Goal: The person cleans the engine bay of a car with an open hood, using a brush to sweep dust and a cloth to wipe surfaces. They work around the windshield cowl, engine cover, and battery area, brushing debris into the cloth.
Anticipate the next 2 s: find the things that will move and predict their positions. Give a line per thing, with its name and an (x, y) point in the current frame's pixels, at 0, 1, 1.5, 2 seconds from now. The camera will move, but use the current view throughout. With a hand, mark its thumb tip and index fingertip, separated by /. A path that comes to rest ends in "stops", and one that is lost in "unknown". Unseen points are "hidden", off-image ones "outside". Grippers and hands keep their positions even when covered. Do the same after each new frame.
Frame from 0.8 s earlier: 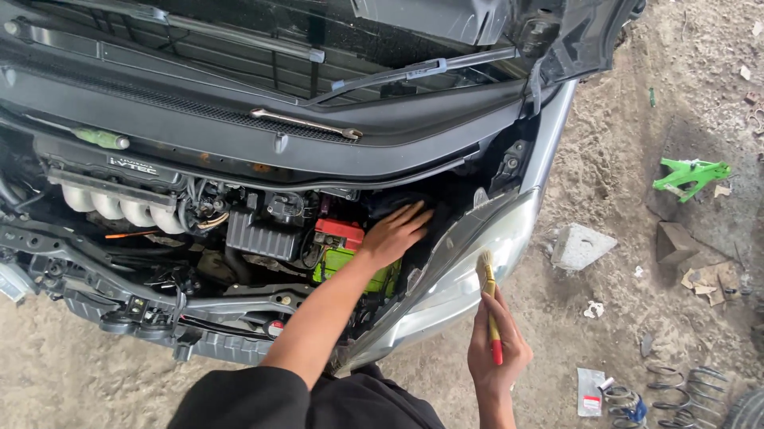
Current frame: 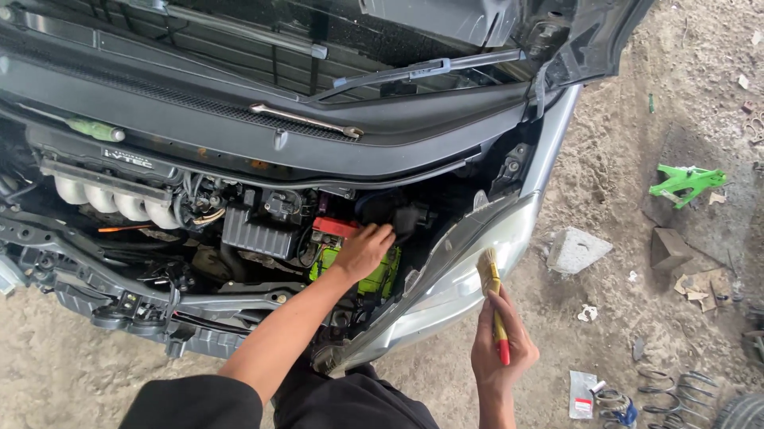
yellow paintbrush with red tip: (494, 303) (496, 315) (498, 311) (481, 320)
left hand: (380, 242)/(391, 234) (418, 198)/(415, 191) (403, 206)/(397, 204) (439, 218)/(439, 211)
right hand: (490, 301)/(491, 293) (489, 313)/(492, 303) (491, 308)/(494, 300) (477, 318)/(478, 312)

